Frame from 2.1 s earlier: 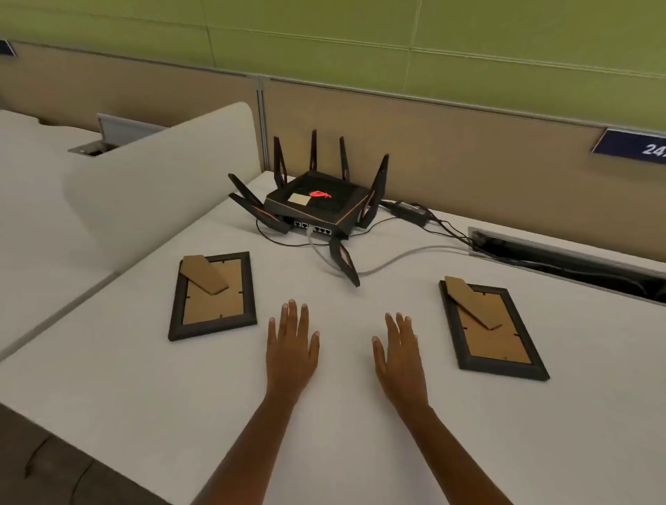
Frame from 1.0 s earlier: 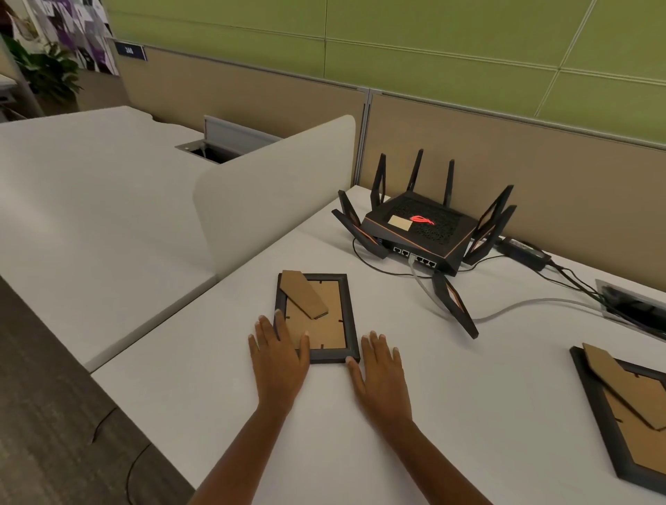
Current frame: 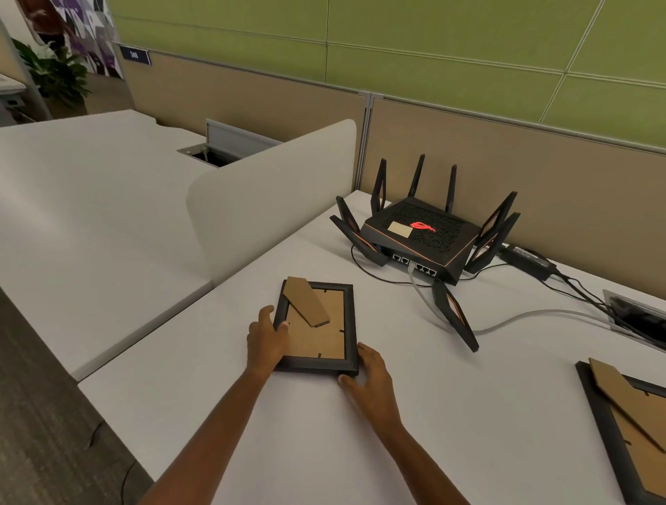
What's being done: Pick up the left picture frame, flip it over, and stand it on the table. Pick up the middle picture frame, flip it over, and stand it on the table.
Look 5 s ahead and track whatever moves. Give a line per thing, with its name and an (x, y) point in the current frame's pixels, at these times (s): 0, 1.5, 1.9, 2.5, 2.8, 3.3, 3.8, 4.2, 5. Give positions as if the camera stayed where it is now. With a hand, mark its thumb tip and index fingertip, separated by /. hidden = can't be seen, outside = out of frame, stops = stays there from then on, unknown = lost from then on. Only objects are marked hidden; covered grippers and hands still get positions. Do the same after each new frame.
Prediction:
dark wooden picture frame with donut print: (315, 327) (454, 336) (495, 361) (511, 381) (505, 388) (511, 385) (511, 385) (521, 389) (521, 389)
dark wooden picture frame with colorful flower print: (635, 429) (635, 429) (635, 429) (635, 429) (635, 429) (635, 429) (635, 429) (635, 429) (616, 425)
left hand: (284, 322)/(271, 309) (399, 312)/(412, 352) (430, 320)/(448, 365) (439, 318)/(476, 348) (438, 319)/(476, 342) (446, 320)/(485, 348) (449, 331)/(448, 325) (575, 389)/(562, 336) outside/(626, 456)
right hand: (339, 373)/(355, 342) (515, 345)/(519, 338) (556, 368)/(554, 363) (572, 386)/(566, 383) (562, 393)/(555, 389) (565, 392)/(555, 389) (567, 405)/(563, 390) (650, 459)/(643, 441) outside

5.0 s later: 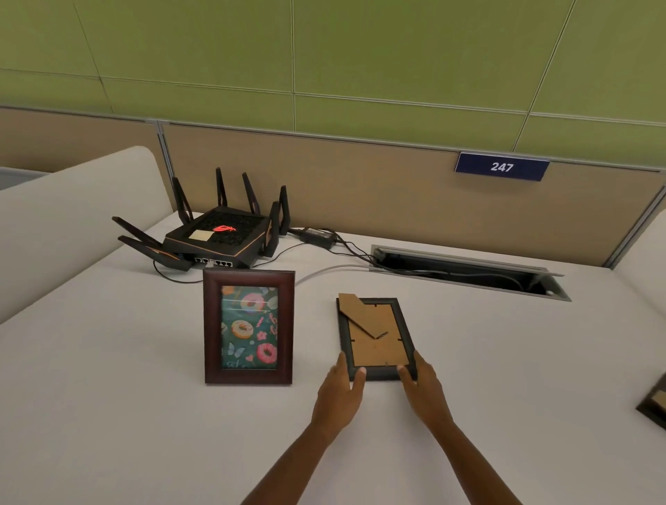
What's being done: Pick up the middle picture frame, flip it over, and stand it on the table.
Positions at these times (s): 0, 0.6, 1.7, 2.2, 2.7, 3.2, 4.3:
dark wooden picture frame with colorful flower print: (376, 336) (382, 339) (418, 330) (394, 339) (380, 330) (374, 335) (374, 339)
left hand: (364, 369)/(343, 350) (350, 362)/(353, 363) (349, 313)/(376, 349) (344, 308)/(376, 321) (333, 304)/(363, 313) (327, 310)/(358, 320) (427, 372)/(404, 335)
right hand: (399, 367)/(414, 352) (431, 364)/(428, 352) (455, 336)/(450, 328) (429, 340)/(422, 333) (414, 327)/(409, 323) (408, 333)/(404, 328) (451, 384)/(456, 371)

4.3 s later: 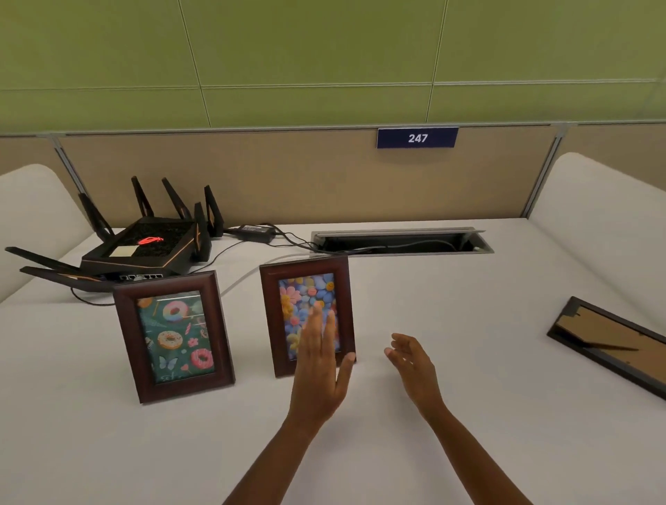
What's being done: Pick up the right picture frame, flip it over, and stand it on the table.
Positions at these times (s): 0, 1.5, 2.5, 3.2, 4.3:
dark wooden picture frame with Happy Birthday print: (614, 342) (662, 341) (652, 338) (602, 298) (498, 316)
left hand: (352, 343)/(331, 312) (586, 336)/(557, 325) (556, 325)/(565, 333) (550, 346)/(552, 316) (442, 288)/(446, 285)
right hand: (386, 350)/(391, 336) outside outside (617, 299)/(614, 293) (517, 326)/(503, 322)

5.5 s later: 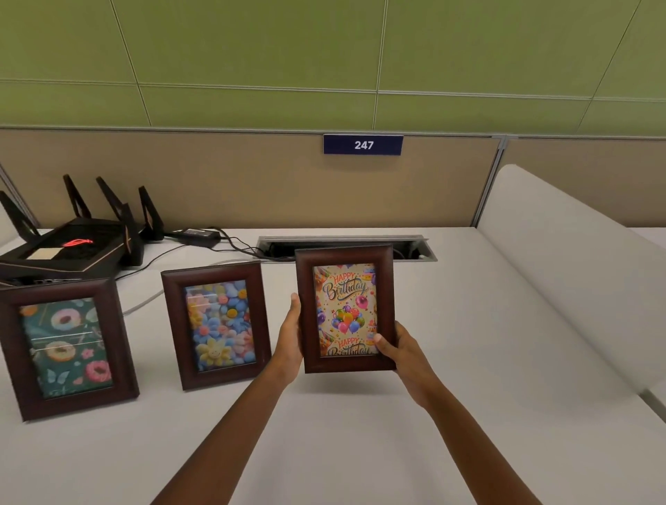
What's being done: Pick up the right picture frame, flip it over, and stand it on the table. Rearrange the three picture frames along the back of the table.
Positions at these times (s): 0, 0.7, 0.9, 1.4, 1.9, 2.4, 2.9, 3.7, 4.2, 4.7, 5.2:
dark wooden picture frame with donut print: (67, 348) (67, 348) (67, 348) (67, 348) (67, 348) (67, 348) (67, 348) (77, 346) outside outside outside
left hand: (298, 295)/(328, 296) (301, 299)/(325, 300) (303, 301)/(328, 303) (306, 333)/(308, 323) (305, 338)/(291, 306) (218, 324)/(201, 285) (50, 329)/(22, 295) (23, 367)/(39, 356) outside outside outside
right hand: (371, 334)/(370, 319) (366, 330)/(369, 316) (366, 331)/(371, 318) (367, 346)/(381, 329) (384, 322)/(404, 303) (269, 307)/(292, 274) (89, 332)/(109, 289) (99, 359)/(104, 348) (26, 333)/(22, 321) outside outside

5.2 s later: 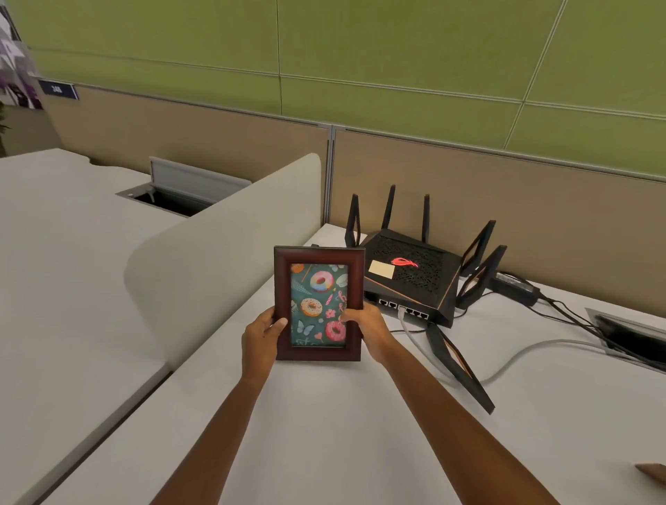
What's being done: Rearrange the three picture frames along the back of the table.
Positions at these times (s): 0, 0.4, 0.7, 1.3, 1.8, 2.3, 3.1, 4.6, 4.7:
left hand: (281, 317)/(280, 309) (278, 319)/(277, 312) (276, 343)/(252, 331) (389, 386)/(361, 353) (659, 435)/(616, 382) outside outside (607, 380)/(598, 364) (605, 381)/(598, 366)
right hand: (336, 320)/(334, 305) (331, 321)/(331, 308) (335, 344)/(349, 322) (416, 402)/(428, 364) outside outside outside outside outside

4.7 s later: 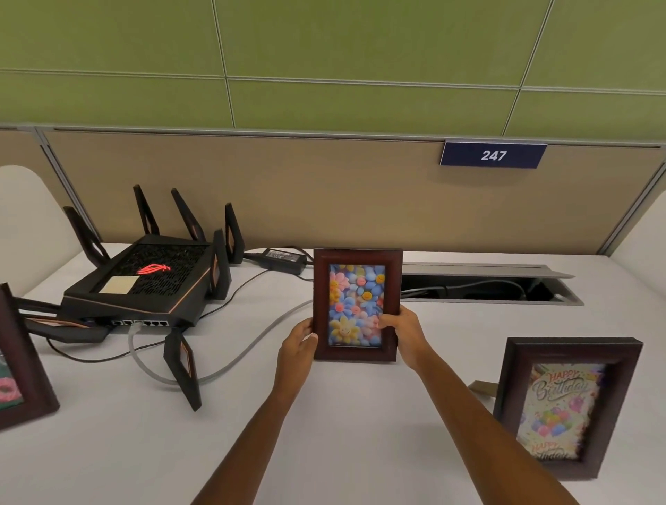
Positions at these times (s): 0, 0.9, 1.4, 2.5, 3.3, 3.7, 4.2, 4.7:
dark wooden picture frame with Happy Birthday print: (563, 409) (563, 409) (563, 409) (542, 405) (562, 392) (634, 373) (656, 323) (639, 313)
left hand: (314, 332)/(316, 318) (321, 383)/(304, 354) (354, 421)/(331, 390) (500, 420)/(479, 391) (512, 402)/(494, 383) (580, 377)/(561, 360) (608, 343)/(591, 328) (603, 333)/(586, 317)
right hand: (373, 319)/(373, 306) (374, 379)/(407, 350) (386, 433)/(388, 393) (588, 417)/(584, 384) (589, 433)/(569, 398) (664, 413)/(654, 374) outside (664, 342)/(644, 314)

